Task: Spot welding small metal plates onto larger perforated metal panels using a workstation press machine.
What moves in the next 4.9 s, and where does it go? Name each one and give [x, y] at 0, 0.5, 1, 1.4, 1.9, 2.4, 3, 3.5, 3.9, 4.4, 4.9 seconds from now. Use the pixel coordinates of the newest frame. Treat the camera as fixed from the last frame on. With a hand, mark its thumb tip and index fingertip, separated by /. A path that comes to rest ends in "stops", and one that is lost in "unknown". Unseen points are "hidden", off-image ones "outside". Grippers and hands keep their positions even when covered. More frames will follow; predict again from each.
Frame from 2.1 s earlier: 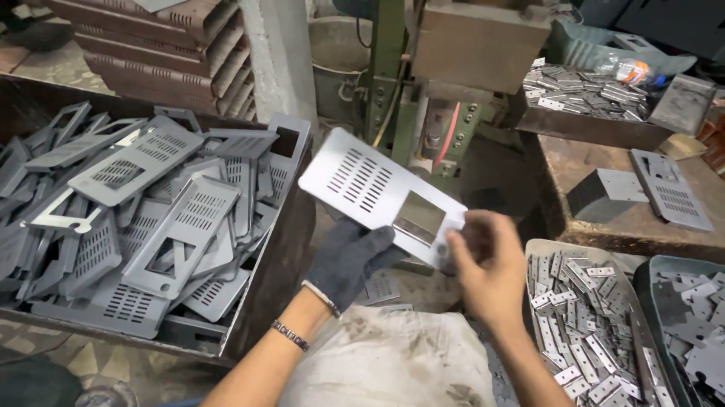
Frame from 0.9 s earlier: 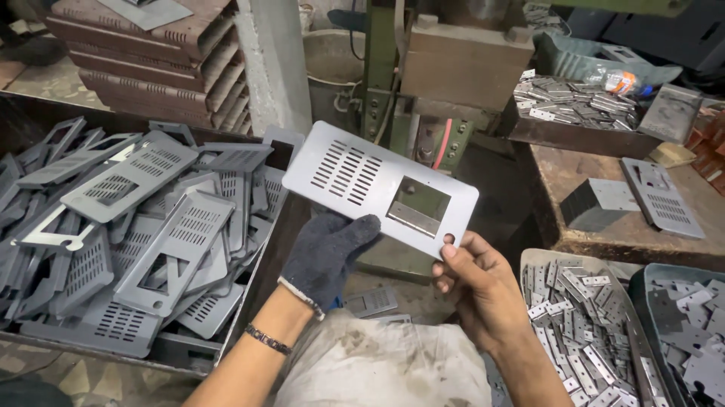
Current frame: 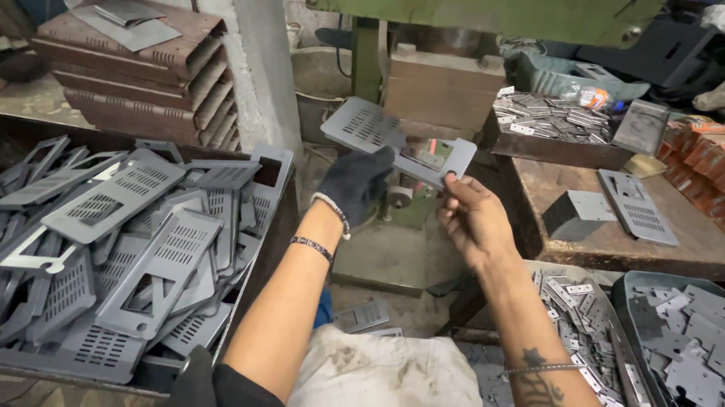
gray slotted metal panel: [397, 145] [395, 154] [406, 151] [406, 154] [404, 145] [396, 139] [393, 147] [353, 236] [380, 262] [442, 230] [434, 240]
small metal hinge: [421, 164] [425, 164] [429, 163] [425, 161] [421, 158] hidden hidden hidden hidden [408, 208] [398, 214]
left hand: [389, 150]/[391, 150] [387, 178]/[392, 180] [366, 139]/[371, 144] [368, 136]/[366, 154] [362, 130]/[365, 136] [357, 123]/[360, 126] [357, 128]/[363, 131] [340, 197]/[347, 188] [353, 217]/[342, 203] [378, 241]/[387, 235] [363, 249]/[372, 236]
right hand: [451, 175]/[456, 186] [450, 178]/[454, 186] [460, 182]/[464, 187] [462, 184]/[462, 189] [452, 180]/[455, 183] [436, 175]/[441, 181] [454, 190]/[447, 199] [445, 229]/[431, 222] [430, 257]/[424, 249] [517, 221]/[508, 219] [556, 212]/[613, 208]

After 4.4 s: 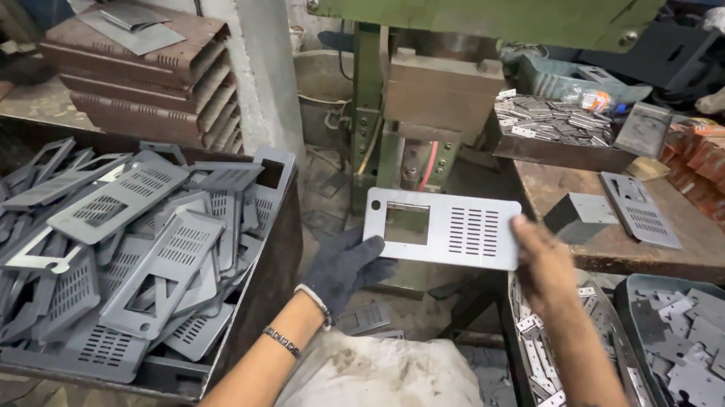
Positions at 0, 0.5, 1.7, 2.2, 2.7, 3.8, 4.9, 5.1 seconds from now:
gray slotted metal panel: [442, 230] [434, 239] [443, 226] [458, 233] [473, 250] [458, 251] [456, 244] [457, 245]
small metal hinge: [408, 207] [398, 212] [402, 215] [418, 218] [433, 231] [422, 221] stops
small square metal plate: [592, 208] [592, 208] [416, 247] [423, 245] [436, 256] [419, 245] stops
left hand: [378, 240]/[387, 234] [362, 247]/[372, 235] [383, 256]/[396, 247] [394, 257]/[408, 250] [412, 270]/[424, 259] [390, 252]/[397, 252] [391, 263]/[400, 251] [388, 256]/[398, 250]
right hand: [517, 220]/[509, 219] [557, 213]/[615, 209] [420, 269]/[445, 234] [421, 259]/[424, 242] [435, 237]/[444, 235] [441, 268]/[448, 257] [440, 261]/[444, 253] [439, 258]/[447, 251]

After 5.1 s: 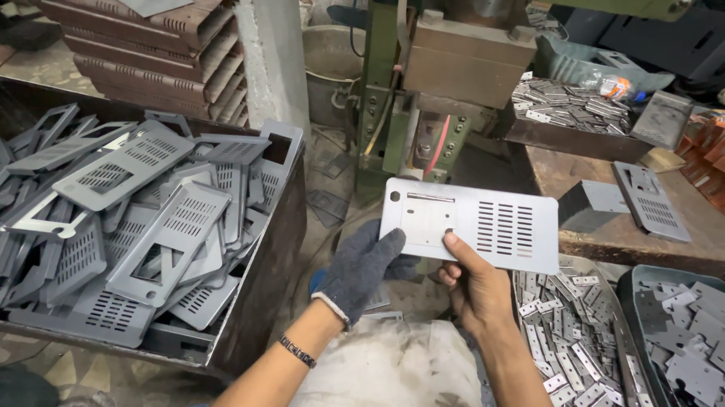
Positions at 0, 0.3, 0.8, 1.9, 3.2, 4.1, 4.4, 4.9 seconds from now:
gray slotted metal panel: [469, 226] [468, 227] [471, 226] [476, 215] [474, 211] [468, 164] stops
small metal hinge: [431, 198] [431, 198] [431, 198] [435, 185] [433, 182] [427, 140] hidden hidden
small square metal plate: [428, 223] [428, 223] [429, 223] [433, 212] [431, 208] [427, 157] stops
left hand: [398, 235]/[408, 229] [398, 235]/[407, 231] [397, 235]/[406, 231] [403, 220]/[410, 208] [402, 217]/[409, 210] [402, 160]/[405, 164] stops
right hand: [450, 239]/[458, 233] [449, 240]/[456, 233] [449, 241]/[456, 231] [454, 233]/[466, 221] [452, 229]/[460, 215] [450, 173]/[458, 168] stops

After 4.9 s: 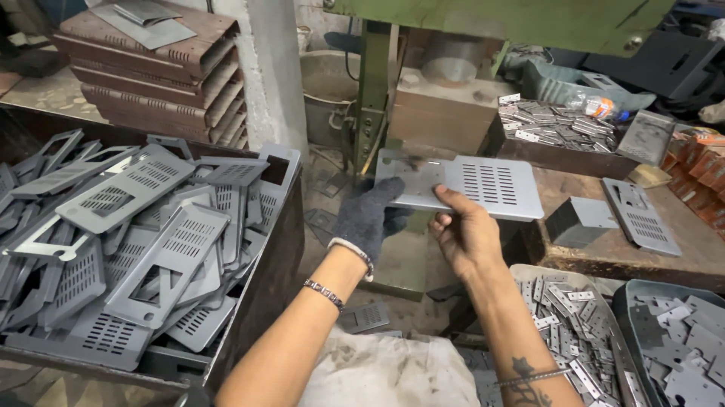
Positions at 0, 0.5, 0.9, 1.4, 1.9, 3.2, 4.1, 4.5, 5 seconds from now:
gray slotted metal panel: [457, 184] [473, 187] [468, 186] [442, 178] [444, 184] [188, 251] stops
gray slotted metal panel: [168, 265] [168, 265] [168, 265] [168, 265] [168, 265] [169, 179] [376, 228] [383, 220] [386, 217]
small square metal plate: [419, 179] [434, 181] [430, 180] [404, 175] [405, 179] [187, 270] stops
small metal hinge: hidden hidden hidden hidden hidden hidden [447, 246] [406, 252] [410, 257]
left hand: [396, 182]/[397, 185] [408, 180]/[411, 181] [403, 183]/[405, 183] [383, 177]/[385, 180] [385, 180]/[388, 182] [109, 160]/[143, 136] [378, 256]/[381, 227] [382, 256]/[387, 233] [384, 254]/[388, 234]
right hand: [442, 192]/[450, 189] [455, 192]/[461, 191] [450, 193]/[458, 189] [429, 186]/[436, 183] [432, 189]/[434, 189] [587, 365]/[599, 353] [475, 264]/[460, 255] [426, 271]/[419, 260] [424, 267]/[418, 259]

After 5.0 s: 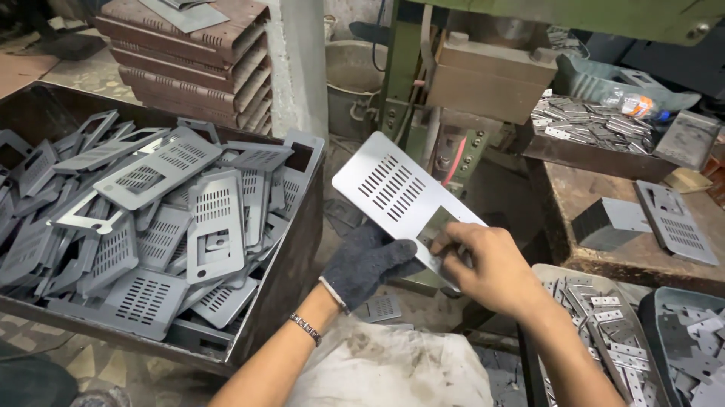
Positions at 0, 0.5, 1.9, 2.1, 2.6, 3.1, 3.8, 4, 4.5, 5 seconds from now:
gray slotted metal panel: [411, 207] [414, 200] [413, 200] [412, 202] [412, 194] [428, 141] [427, 145] [428, 145] [436, 151] [439, 151]
small metal hinge: [435, 248] [437, 235] [434, 229] [434, 229] [444, 219] [451, 159] [457, 162] [458, 163] [463, 165] [463, 167]
left hand: [408, 243]/[412, 224] [408, 234]/[414, 211] [401, 218]/[402, 201] [403, 219]/[399, 203] [397, 208]/[402, 193] [415, 146]/[416, 140] [408, 135]/[409, 142] [390, 130]/[394, 142] [400, 133]/[401, 144] [399, 133]/[401, 144]
right hand: [449, 258]/[442, 250] [460, 239]/[455, 228] [465, 261]/[466, 253] [462, 262]/[465, 254] [480, 248]/[478, 245] [486, 179]/[493, 185] [488, 176]/[486, 173] [489, 177]/[486, 175] [498, 184]/[497, 185] [500, 190]/[497, 189]

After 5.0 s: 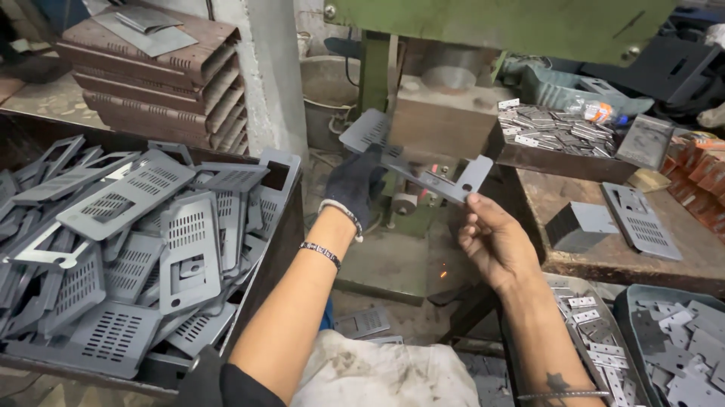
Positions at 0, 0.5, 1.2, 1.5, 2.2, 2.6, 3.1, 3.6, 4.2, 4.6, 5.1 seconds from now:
gray slotted metal panel: [410, 164] [386, 149] [350, 173] [353, 256] [403, 255] [406, 266] [406, 265] [418, 272] [416, 305] [415, 276] [420, 277]
small metal hinge: [436, 177] [396, 210] [342, 254] [317, 275] hidden hidden hidden [393, 293] [391, 316] [389, 293] [391, 293]
small square metal plate: [594, 218] [594, 218] [594, 218] [596, 210] [431, 288] [422, 304] [427, 303] [472, 267] [459, 254] [425, 294] [420, 310]
left hand: [372, 146]/[375, 157] [353, 132]/[357, 136] [326, 165]/[336, 153] [349, 226]/[358, 222] [413, 236]/[407, 223] [421, 239]/[414, 230] [421, 241]/[415, 228] [427, 242]/[420, 226] [420, 249]/[426, 260] [410, 228]/[417, 232] [407, 225]/[420, 229]
right hand: [473, 198]/[470, 197] [445, 183]/[440, 185] [585, 224]/[634, 224] [573, 226]/[615, 221] [438, 323]/[458, 269] [430, 334]/[449, 279] [422, 333]/[449, 292] [457, 297]/[493, 271] [447, 291]/[463, 252] [432, 321]/[450, 283] [423, 342]/[437, 304]

